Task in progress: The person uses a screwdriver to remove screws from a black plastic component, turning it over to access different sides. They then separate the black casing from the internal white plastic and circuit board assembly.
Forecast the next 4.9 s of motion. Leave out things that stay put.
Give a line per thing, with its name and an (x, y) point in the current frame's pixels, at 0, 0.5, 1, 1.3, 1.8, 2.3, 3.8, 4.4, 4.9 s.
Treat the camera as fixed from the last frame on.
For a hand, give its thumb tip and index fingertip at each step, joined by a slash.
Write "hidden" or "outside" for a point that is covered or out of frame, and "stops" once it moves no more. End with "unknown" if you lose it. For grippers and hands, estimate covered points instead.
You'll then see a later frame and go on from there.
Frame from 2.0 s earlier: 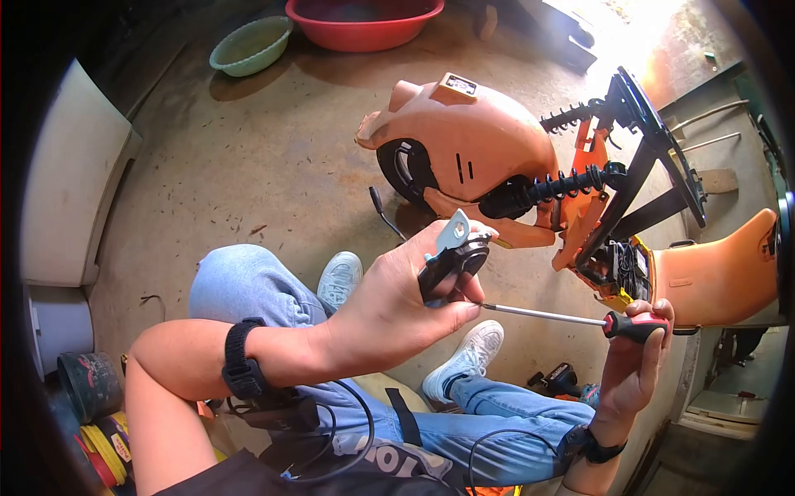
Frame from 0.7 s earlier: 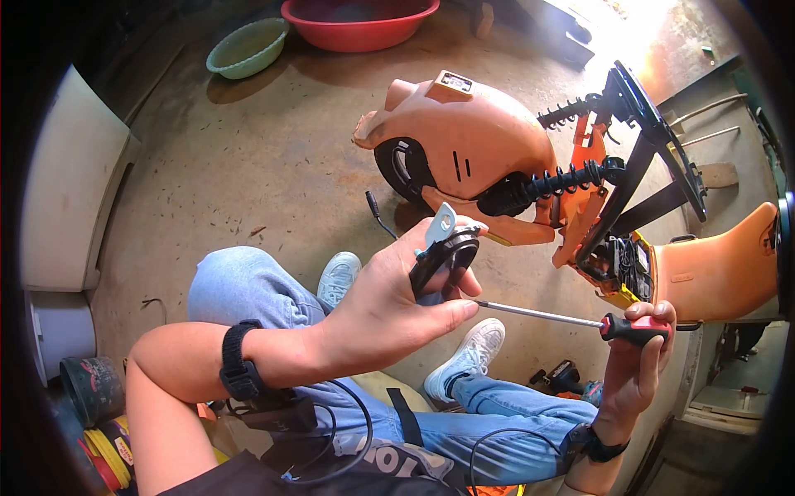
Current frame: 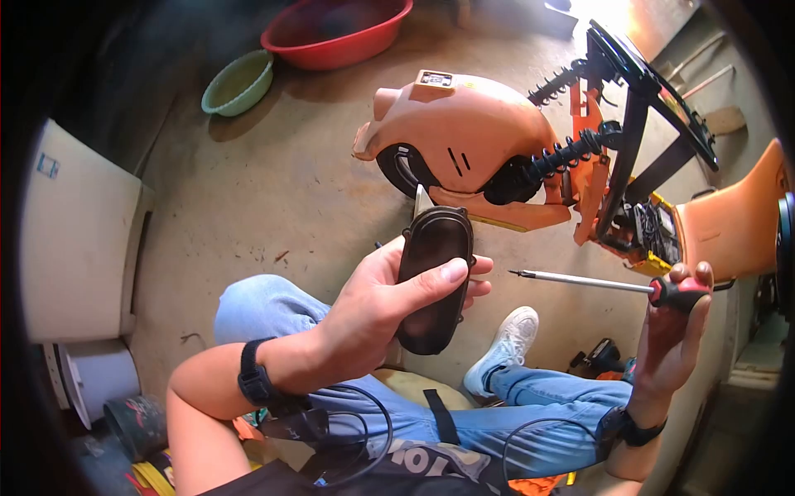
black oval plastic display unit with white brackets: (435, 275) (446, 296) (446, 272) (441, 268) (448, 274) (451, 280) (430, 338) (433, 352) (426, 347)
red and black handled screwdriver: (641, 289) (650, 303) (635, 320) (623, 340) (607, 349) (603, 351) (591, 333) (593, 342) (590, 342)
left hand: (461, 262)/(472, 248) (449, 261)/(470, 270) (462, 283)/(454, 209) (463, 288)/(451, 205) (469, 294)/(443, 209) (472, 303)/(452, 218) (459, 353)/(490, 424) (451, 357)/(487, 453) (454, 353)/(486, 437)
right hand: (712, 303)/(700, 261) (721, 306)/(708, 262) (701, 374)/(709, 322) (643, 422)/(695, 367) (619, 428)/(675, 384) (616, 432)/(671, 386) (695, 320)/(655, 277) (682, 336)/(655, 280) (681, 337)/(651, 282)

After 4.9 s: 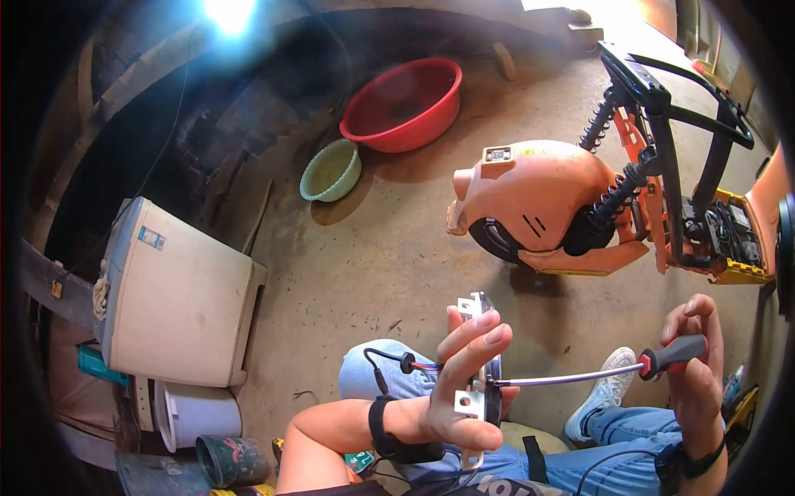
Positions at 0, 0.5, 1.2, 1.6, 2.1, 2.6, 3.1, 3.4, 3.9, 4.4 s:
black oval plastic display unit with white brackets: (482, 374) (481, 374) (485, 377) (483, 375) (484, 374) (486, 376) (482, 373) (488, 371) (483, 351) (483, 347)
red and black handled screwdriver: (630, 368) (628, 369) (628, 370) (628, 368) (629, 368) (631, 368) (626, 368) (627, 371) (615, 363) (607, 368)
left hand: (512, 384)/(506, 428) (512, 383)/(506, 426) (513, 386)/(514, 432) (514, 384)/(511, 420) (514, 385)/(510, 422) (514, 382)/(518, 425) (515, 379)/(495, 409) (518, 377)/(501, 396) (496, 353)/(483, 308) (493, 353)/(491, 298)
right hand: (708, 349)/(689, 301) (705, 359)/(686, 299) (709, 346)/(681, 318) (701, 362)/(691, 300) (698, 357)/(690, 305) (705, 357)/(687, 311) (701, 365)/(683, 312) (714, 358)/(684, 327) (688, 378)/(668, 347) (628, 434)/(649, 356)

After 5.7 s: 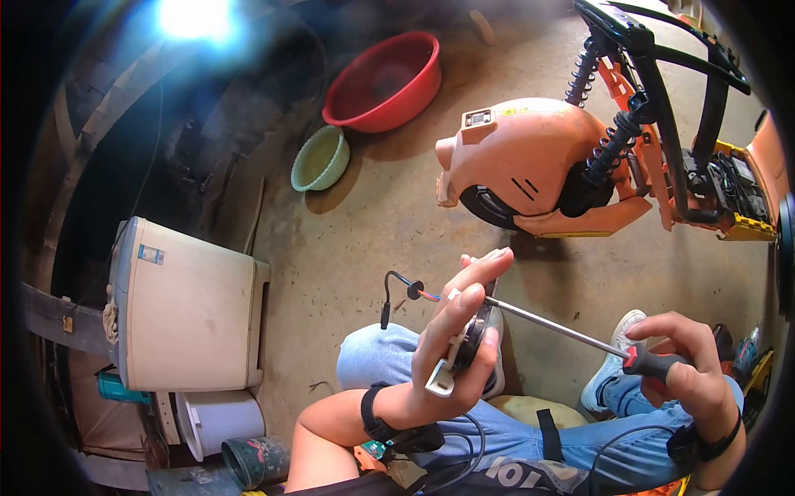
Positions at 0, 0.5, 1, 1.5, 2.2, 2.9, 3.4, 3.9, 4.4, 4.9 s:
black oval plastic display unit with white brackets: (468, 335) (473, 336) (474, 334) (475, 332) (474, 333) (478, 322) stops
right hand: (673, 383)/(639, 337) (636, 406)/(650, 329) (635, 391)/(645, 330) (642, 386)/(657, 307) (642, 374)/(656, 317) (635, 372)/(650, 322) (638, 378)/(645, 312) (651, 375)/(642, 314) (633, 373)/(647, 326) (637, 380)/(649, 321)

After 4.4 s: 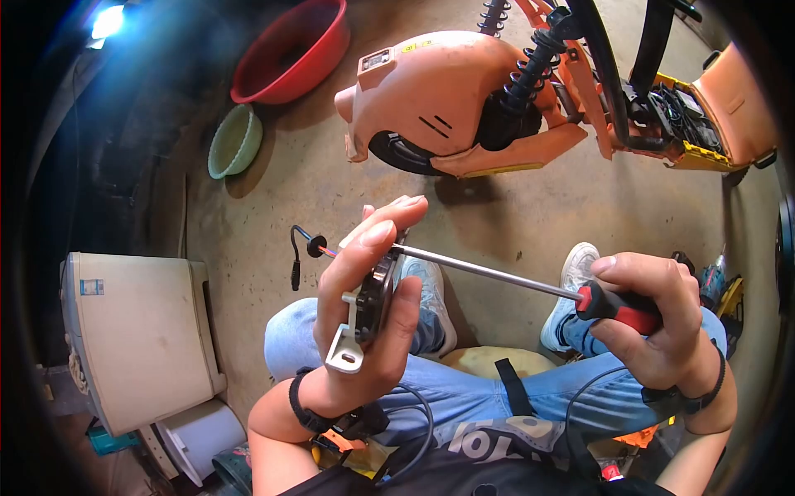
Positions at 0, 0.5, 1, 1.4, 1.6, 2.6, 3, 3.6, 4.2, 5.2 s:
black oval plastic display unit with white brackets: (375, 295) (376, 293) (377, 292) (376, 293) (375, 297) (382, 291) (378, 291) (383, 287) (342, 255) (357, 249)
red and black handled screwdriver: (563, 293) (564, 298) (561, 286) (561, 298) (560, 300) (563, 294) (561, 297) (563, 293) (560, 260) (534, 244)
right hand: (595, 324)/(606, 266) (602, 332)/(607, 258) (595, 313)/(601, 265) (591, 329)/(603, 273) (592, 333)/(603, 272) (595, 322)/(609, 274) (592, 326)/(610, 269) (593, 321)/(605, 259) (586, 271)/(574, 247) (534, 251)/(533, 244)

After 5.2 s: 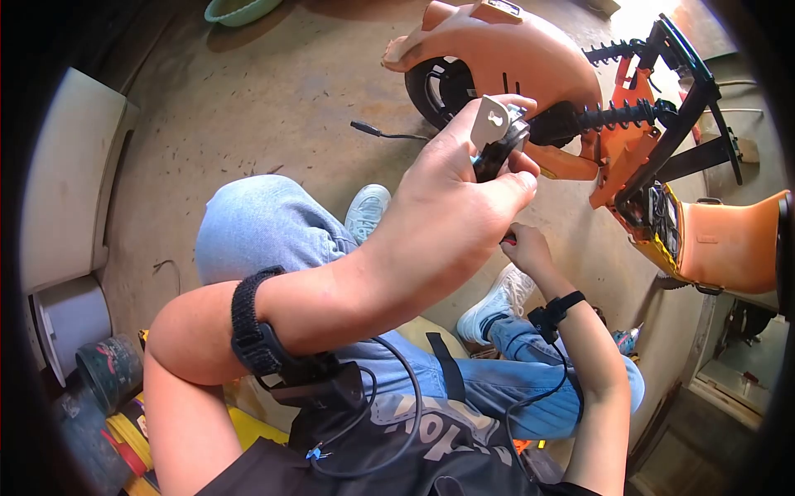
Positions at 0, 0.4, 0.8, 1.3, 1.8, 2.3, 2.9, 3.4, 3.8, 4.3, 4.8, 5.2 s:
black oval plastic display unit with white brackets: (499, 143) (507, 145) (504, 141) (486, 139) (483, 152) (531, 198) (531, 220) (512, 192) (513, 192) (522, 194) stops
red and black handled screwdriver: (508, 237) (515, 238) (514, 231) (573, 217) (675, 278) (673, 285) (665, 281) (660, 271) stops
left hand: (531, 174)/(532, 120) (536, 182)/(535, 127) (535, 176)/(538, 121) (529, 174)/(521, 113) (543, 174)/(527, 143) (597, 249)/(583, 193) (572, 273)/(588, 207) (577, 211)/(556, 155) (571, 209)/(546, 146) (573, 200)/(546, 141) (576, 194)/(545, 145) (572, 194)/(542, 134)
right hand: (506, 243)/(506, 237) (510, 243)/(510, 237) (518, 238)/(519, 231) (594, 235)/(596, 222) (729, 299)/(723, 262) (730, 290)/(719, 261) (724, 281)/(712, 257) (722, 287)/(708, 263) (725, 288)/(710, 263) (726, 291)/(711, 268) (727, 296)/(710, 272) (723, 300)/(710, 274)

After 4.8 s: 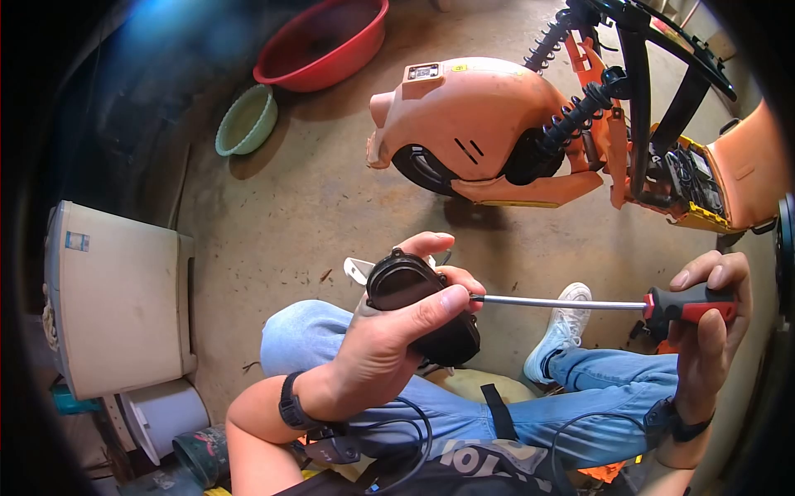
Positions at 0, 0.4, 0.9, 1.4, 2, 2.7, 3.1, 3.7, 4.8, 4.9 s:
black oval plastic display unit with white brackets: (421, 308) (421, 305) (411, 294) (408, 293) (404, 294) (417, 285) (415, 276) hidden (405, 279) (394, 284)
red and black handled screwdriver: (635, 305) (634, 305) (611, 310) (609, 307) (609, 301) (646, 288) (651, 296) (643, 305) (597, 324) (594, 309)
left hand: (456, 294)/(448, 240) (455, 293)/(441, 233) (437, 274)/(416, 224) (437, 272)/(418, 224) (441, 281)/(415, 224) (434, 298)/(423, 209) (438, 283)/(404, 204) unknown
right hand: (717, 315)/(709, 271) (714, 321)/(710, 273) (651, 367)/(690, 319) (649, 369)/(684, 311) (666, 345)/(681, 284) (718, 321)/(720, 261) (727, 325)/(728, 265) (710, 354)/(724, 293) (630, 398)/(682, 367) (647, 392)/(680, 326)

